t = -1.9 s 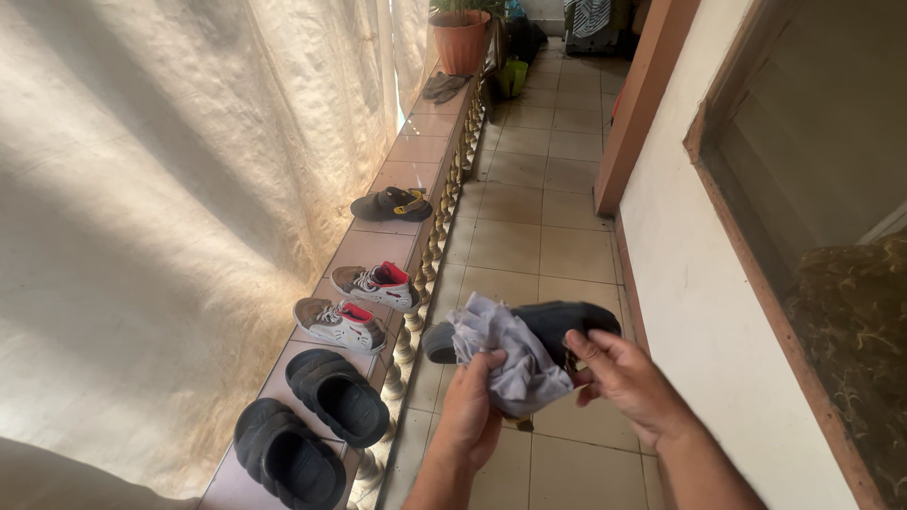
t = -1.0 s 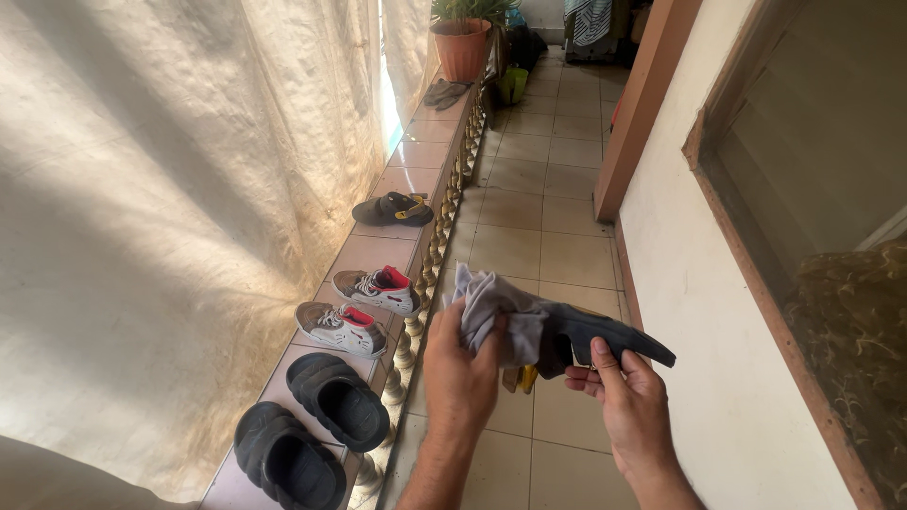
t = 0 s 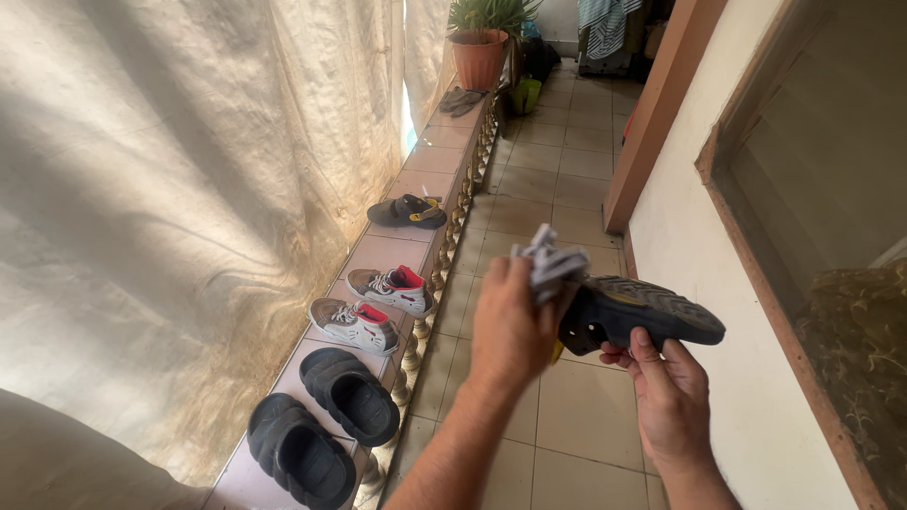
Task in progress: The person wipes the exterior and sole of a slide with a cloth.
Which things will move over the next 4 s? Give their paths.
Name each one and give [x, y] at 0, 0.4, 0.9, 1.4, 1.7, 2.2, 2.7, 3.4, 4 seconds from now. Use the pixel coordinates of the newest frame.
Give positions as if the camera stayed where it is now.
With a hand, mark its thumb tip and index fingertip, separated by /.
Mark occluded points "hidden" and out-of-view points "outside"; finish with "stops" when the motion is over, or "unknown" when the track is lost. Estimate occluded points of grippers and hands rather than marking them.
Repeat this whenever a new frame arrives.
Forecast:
black clog with yellow strap and gold chain: [609, 312] [601, 315] [612, 311] [616, 311] [615, 309] [607, 300] [615, 295] [611, 289] [620, 304]
light grey cloth: [548, 265] [505, 271] [539, 276] [520, 283] [538, 290] [578, 294] [572, 299] [609, 298] [510, 320]
left hand: [549, 297]/[532, 271] [504, 282]/[482, 276] [531, 297]/[513, 271] [528, 300]/[507, 283] [571, 321]/[535, 270] [594, 324]/[576, 291] [590, 323]/[568, 295] [612, 342]/[593, 286] [524, 343]/[505, 321]
right hand: [641, 334]/[620, 329] [626, 341]/[607, 334] [639, 343]/[618, 332] [642, 349]/[622, 343] [639, 352]/[623, 343] [610, 339]/[596, 331] [592, 341]/[588, 324] [597, 339]/[592, 317] [658, 322]/[638, 312]

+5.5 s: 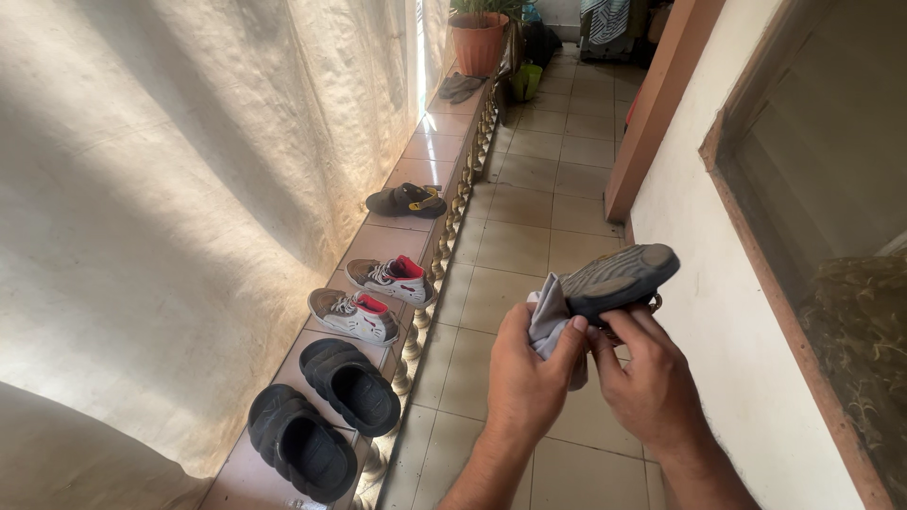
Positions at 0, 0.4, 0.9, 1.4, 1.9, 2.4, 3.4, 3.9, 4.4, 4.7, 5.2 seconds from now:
black clog with yellow strap and gold chain: [612, 286] [598, 297] [562, 300] [586, 328] [625, 311] [642, 324] [629, 322] [648, 319] [645, 324] [650, 322] [658, 317]
light grey cloth: [554, 323] [549, 304] [506, 335] [519, 329] [515, 279] [547, 327] [516, 342] [502, 329] [513, 319] [532, 324] [500, 325]
left hand: [583, 320]/[559, 316] [589, 322]/[544, 301] [523, 316]/[508, 314] [547, 336]/[528, 316] [560, 295]/[520, 266] [549, 359]/[547, 325] [536, 333]/[529, 304] [510, 338]/[505, 311] [523, 343]/[516, 309] [535, 366]/[539, 324] [511, 351]/[506, 317]
right hand: [593, 331]/[593, 317] [591, 365]/[584, 347] [568, 371]/[565, 317] [645, 304]/[611, 315] [591, 344]/[589, 328] [631, 346]/[622, 341] [671, 342]/[653, 317] [667, 349]/[664, 316] [661, 348]/[662, 321] [658, 346]/[668, 317] [664, 343]/[674, 310]

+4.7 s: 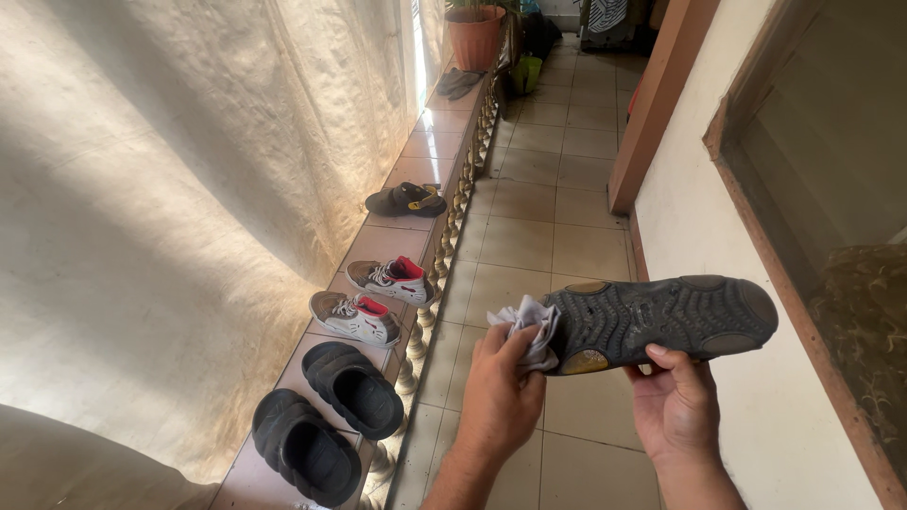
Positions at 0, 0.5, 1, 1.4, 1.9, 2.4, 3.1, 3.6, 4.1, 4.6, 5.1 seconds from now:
black clog with yellow strap and gold chain: [649, 323] [656, 318] [658, 311] [657, 309] [665, 310] [646, 318] [606, 315] [643, 325] [643, 328] [652, 326] [651, 326]
light grey cloth: [527, 329] [496, 329] [530, 314] [539, 306] [540, 313] [621, 245] [718, 278] [665, 251] [693, 273] [517, 263] [552, 275]
left hand: [532, 371]/[535, 328] [508, 356]/[502, 321] [527, 358]/[526, 317] [535, 354]/[538, 312] [537, 359]/[541, 308] [620, 303]/[623, 246] [695, 331]/[741, 314] [658, 319]/[674, 264] [679, 323]/[703, 288] [511, 292]/[514, 259] [538, 319]/[548, 280]
right hand: [657, 348]/[667, 317] [663, 345]/[673, 310] [659, 345]/[672, 310] [661, 343]/[672, 307] [671, 340]/[684, 304] [619, 346]/[634, 305] [652, 340]/[653, 302] [632, 345]/[641, 301] [643, 352]/[645, 306] [664, 357]/[671, 315] [663, 356]/[667, 319]

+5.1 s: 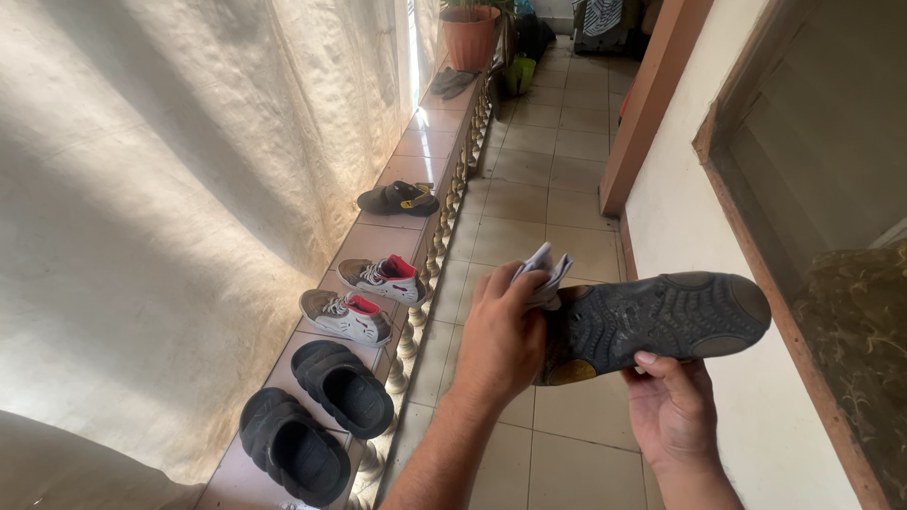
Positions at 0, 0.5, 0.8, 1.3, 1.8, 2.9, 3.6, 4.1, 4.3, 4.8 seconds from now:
black clog with yellow strap and gold chain: [638, 326] [665, 312] [634, 307] [573, 286] [552, 318] [527, 341] [532, 345] [538, 354] [532, 372] [520, 349]
light grey cloth: [541, 275] [494, 326] [579, 391] [552, 374] [560, 391] [571, 332] [601, 341] [637, 321] [551, 344] [610, 328]
left hand: [527, 318]/[538, 280] [496, 330]/[485, 302] [562, 371]/[563, 346] [489, 319]/[530, 318] [477, 331]/[496, 328] [481, 353]/[491, 343] [497, 381]/[502, 351] [508, 401]/[504, 340] [512, 404]/[512, 346] [475, 400]/[479, 331]
right hand: [649, 355]/[653, 319] [689, 342]/[682, 310] [656, 334]/[645, 310] [563, 374]/[550, 351] [581, 394]/[573, 369] [594, 351]/[587, 333] [585, 350]/[614, 316] [630, 318]/[630, 292] [564, 350]/[539, 328] [623, 324]/[603, 306]

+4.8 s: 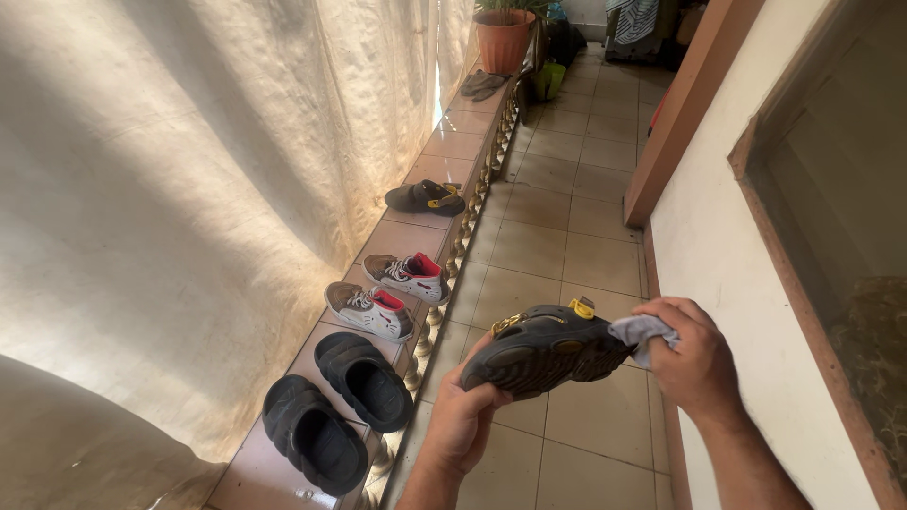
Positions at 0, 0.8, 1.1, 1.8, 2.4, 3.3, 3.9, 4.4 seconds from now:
black clog with yellow strap and gold chain: [550, 351] [550, 346] [540, 338] [556, 269] [576, 255] [593, 269] [607, 280] [619, 282]
light grey cloth: [642, 336] [594, 311] [598, 303] [641, 237] [678, 232] [710, 248] [750, 303] [668, 313]
left hand: [503, 400]/[509, 331] [502, 391]/[517, 325] [484, 381]/[499, 322] [490, 312]/[506, 245] [503, 300]/[524, 232] [508, 311]/[530, 247] [502, 304]/[511, 254] [629, 337]/[643, 265]
right hand: [656, 333]/[636, 313] [612, 317]/[588, 290] [616, 314]/[585, 302] [662, 252]/[620, 227] [691, 232]/[676, 218] [722, 261]/[708, 250] [705, 327]/[704, 288] [647, 337]/[660, 283]

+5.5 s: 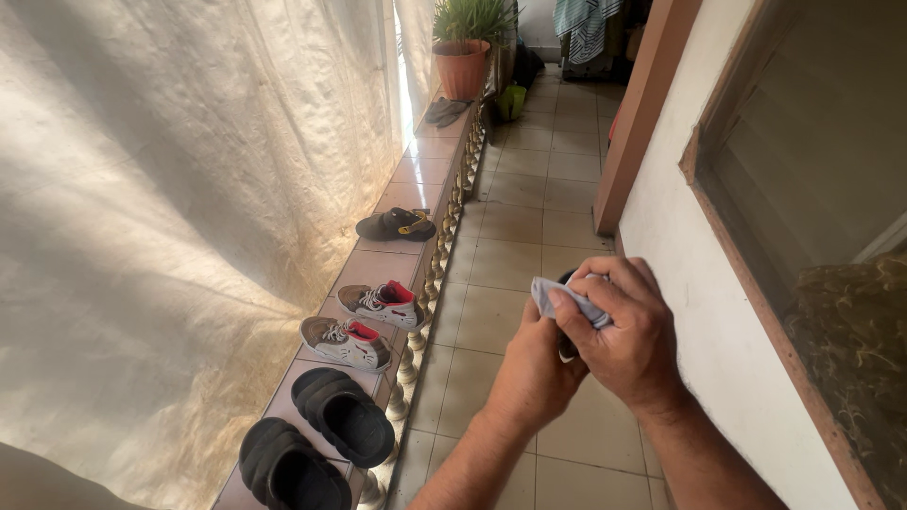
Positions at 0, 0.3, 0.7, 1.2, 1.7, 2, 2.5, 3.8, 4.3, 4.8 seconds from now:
black clog with yellow strap and gold chain: [570, 315] [557, 305] [564, 300] [544, 298] [547, 300] [535, 289] [516, 264] [526, 245] [519, 268] [514, 271]
light grey cloth: [567, 302] [571, 314] [656, 296] [578, 293] [603, 279] [569, 289] [547, 251] [584, 229] [573, 249] [602, 255]
left hand: [589, 358]/[584, 321] [570, 349]/[560, 305] [551, 348]/[521, 316] [536, 347]/[505, 314] [527, 351]/[496, 297] [523, 342]/[495, 295] [509, 314]/[478, 274] [504, 304]/[475, 275] [496, 322]/[470, 290] [477, 329]/[457, 298]
right hand: [554, 297]/[568, 292] [553, 314]/[568, 278] [643, 287]/[657, 270] [563, 296]/[577, 265] [586, 276]/[603, 251] [549, 297]/[565, 264] [534, 259]/[547, 227] [566, 239]/[584, 211] [558, 251]/[581, 222] [584, 261]/[605, 231]

